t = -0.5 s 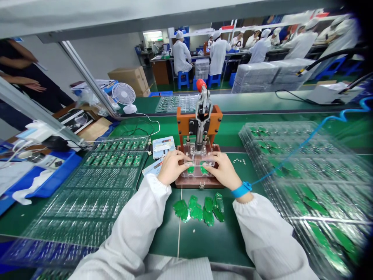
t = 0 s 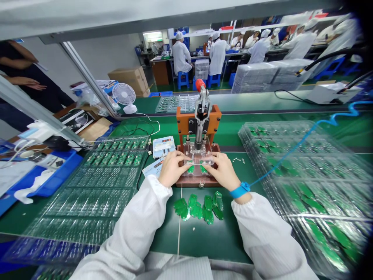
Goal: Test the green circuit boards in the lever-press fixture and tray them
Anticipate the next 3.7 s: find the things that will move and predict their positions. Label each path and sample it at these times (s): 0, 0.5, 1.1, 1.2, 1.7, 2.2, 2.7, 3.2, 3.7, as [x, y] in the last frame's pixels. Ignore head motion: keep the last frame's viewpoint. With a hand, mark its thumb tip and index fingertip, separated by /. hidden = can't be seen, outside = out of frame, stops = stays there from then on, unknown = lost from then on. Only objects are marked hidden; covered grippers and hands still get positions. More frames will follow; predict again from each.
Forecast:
red-handled press lever: [199, 85] [199, 85] [205, 69] [205, 88] [203, 136] [201, 139] stops
left hand: [189, 165]/[191, 160] [189, 181]/[190, 183] [199, 195]/[195, 200] [200, 194]/[195, 199] [200, 194]/[196, 198] [202, 194]/[197, 198] [168, 167]/[169, 151] [166, 176]/[168, 150] [165, 177]/[166, 150]
right hand: [203, 163]/[201, 160] [222, 139]/[221, 129] [203, 44]/[191, 57] [213, 67]/[195, 54] [209, 150]/[194, 134] [202, 159]/[199, 144] stops

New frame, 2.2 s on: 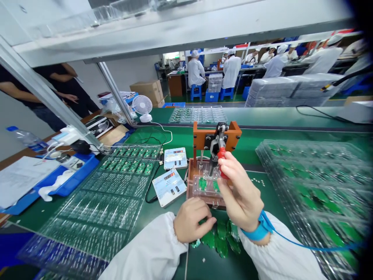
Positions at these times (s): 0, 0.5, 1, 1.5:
left hand: [216, 219]/[210, 222] [179, 181]/[181, 164] [176, 190]/[179, 162] [175, 191]/[177, 161]

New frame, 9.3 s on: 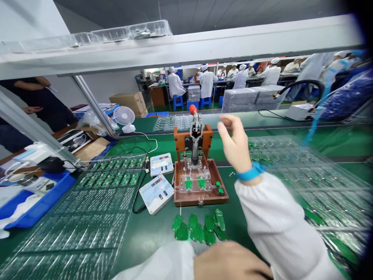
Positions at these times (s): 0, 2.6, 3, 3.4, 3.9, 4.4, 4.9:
green circuit board: hidden [221, 217] [221, 217] [220, 218] [218, 218] [206, 185] [202, 184]
right hand: [217, 126]/[216, 121] [366, 233]/outside [267, 229]/[263, 228] [223, 228]/[218, 217] [222, 229]/[217, 217] [205, 189]/[203, 181] [202, 188]/[199, 182]

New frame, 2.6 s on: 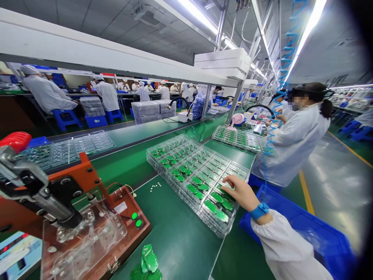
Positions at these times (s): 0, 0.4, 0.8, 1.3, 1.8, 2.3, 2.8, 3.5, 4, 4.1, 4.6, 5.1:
red-handled press lever: [15, 142] [15, 142] [15, 142] [15, 142] [15, 142] [15, 142] [15, 142] [15, 142] [29, 146] [10, 137] hidden [36, 240]
green circuit board: [149, 257] [149, 257] [148, 263] [148, 263] [113, 242] [108, 243] stops
green circuit board: hidden hidden outside outside outside outside [69, 277] [75, 272] [71, 273] stops
right hand: [220, 184]/[224, 185] [183, 234]/[182, 235] [154, 274]/[146, 263] [154, 276]/[146, 265] [111, 251]/[105, 241] [108, 250]/[102, 244] [109, 250]/[100, 247] [121, 221]/[109, 219] outside/[18, 145] outside unknown

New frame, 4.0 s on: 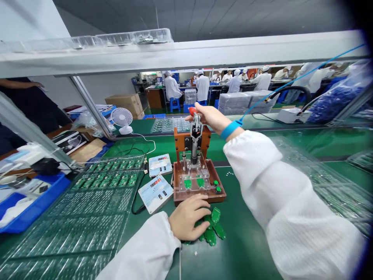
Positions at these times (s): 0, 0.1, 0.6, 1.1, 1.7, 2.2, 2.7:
red-handled press lever: [193, 112] [192, 106] [202, 145] [199, 155] [199, 153] [198, 152] [198, 150]
left hand: [208, 223]/[213, 216] [208, 223]/[212, 217] [210, 224]/[212, 217] [212, 224]/[212, 217] [209, 216]/[209, 217] [164, 194]/[162, 168] [165, 198]/[163, 169]
right hand: [191, 93]/[187, 111] [190, 84]/[183, 102] [204, 152]/[194, 133] [197, 168]/[194, 158] stops

